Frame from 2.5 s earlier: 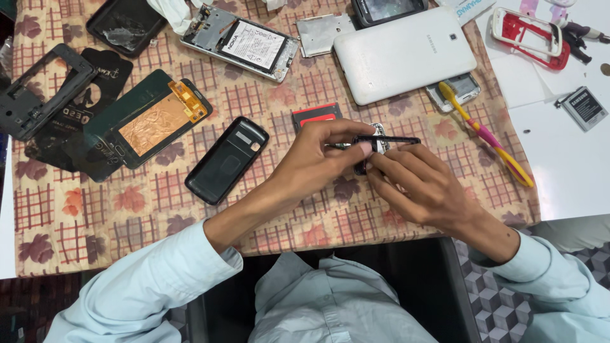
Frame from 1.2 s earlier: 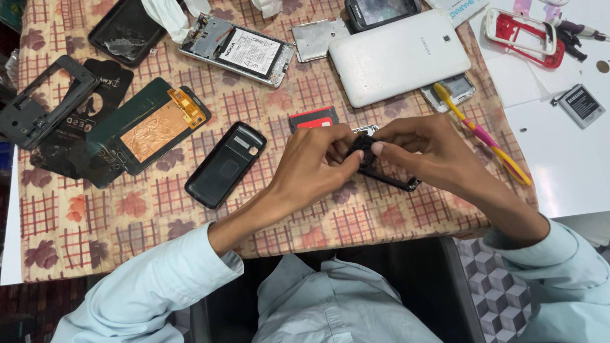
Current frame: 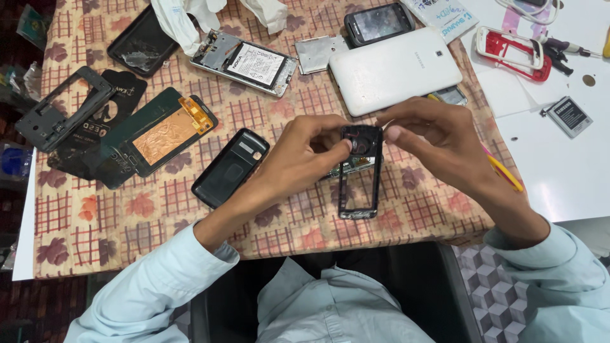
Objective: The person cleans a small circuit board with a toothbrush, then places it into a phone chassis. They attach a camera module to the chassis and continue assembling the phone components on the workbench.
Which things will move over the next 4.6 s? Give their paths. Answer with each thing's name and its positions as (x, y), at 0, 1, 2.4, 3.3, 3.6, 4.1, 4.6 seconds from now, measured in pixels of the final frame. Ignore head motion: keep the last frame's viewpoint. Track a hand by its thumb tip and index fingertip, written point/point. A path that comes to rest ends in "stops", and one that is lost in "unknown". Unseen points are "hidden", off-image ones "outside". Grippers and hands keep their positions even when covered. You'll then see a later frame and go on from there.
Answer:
black phone chassis frame: (360, 171) (362, 140) (348, 153) (343, 155) (339, 156) (336, 156) (345, 164)
phone body with green circuit board: (353, 165) (353, 155) (344, 156) (340, 157) (336, 158) (333, 158) (343, 165)
left hand: (350, 147)/(358, 141) (348, 182)/(352, 114) (326, 180)/(327, 136) (324, 176)/(319, 148) (317, 185)/(315, 139) (313, 184)/(310, 148) (324, 192)/(320, 160)
right hand: (389, 135)/(379, 120) (392, 132)/(389, 110) (374, 143)/(371, 130) (369, 170)/(356, 134) (366, 170)/(354, 134) (367, 171)/(354, 141) (378, 184)/(361, 150)

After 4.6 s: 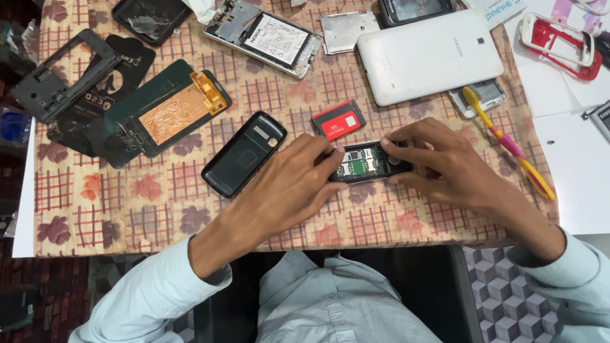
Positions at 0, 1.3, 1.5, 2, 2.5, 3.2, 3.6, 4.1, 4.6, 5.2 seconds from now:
black phone chassis frame: (364, 162) (369, 141) (372, 143) (373, 144) (382, 138) (392, 140) (397, 145) (406, 158) (422, 160) (421, 163)
phone body with green circuit board: (361, 163) (369, 148) (372, 148) (373, 148) (381, 143) (392, 145) (396, 149) (405, 164) (420, 157) (420, 161)
left hand: (341, 191)/(339, 157) (350, 161)/(346, 148) (340, 152)/(354, 134) (361, 157)/(357, 137) (369, 156)/(362, 139) (381, 158)/(381, 134) (384, 155)/(394, 134) (384, 181)/(403, 152) (394, 197)/(406, 188) (393, 196)/(403, 176)
right hand: (396, 185)/(382, 148) (399, 155)/(386, 137) (383, 158)/(387, 137) (381, 152)/(383, 136) (402, 141)/(399, 129) (402, 154)/(408, 134) (413, 153)/(412, 131) (411, 160)/(415, 144) (434, 163)/(429, 155) (418, 174)/(414, 162)

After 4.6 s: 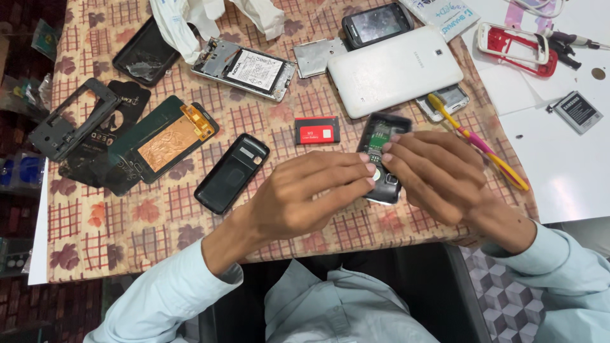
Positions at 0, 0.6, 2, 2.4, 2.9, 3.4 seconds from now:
black phone chassis frame: (383, 158) (384, 161) (366, 175) (367, 176) (364, 190) (365, 199)
phone body with green circuit board: (381, 155) (383, 159) (366, 174) (367, 176) (366, 190) (368, 199)
left hand: (362, 195)/(369, 184) (360, 194)/(366, 174) (341, 186)/(345, 167) (355, 177)/(360, 161) (347, 192)/(358, 177) (345, 199)/(360, 185)
right hand: (397, 160)/(390, 153) (385, 172)/(380, 161) (390, 181)/(397, 162) (376, 194)/(381, 167) (390, 219)/(397, 185) (401, 211)/(397, 190)

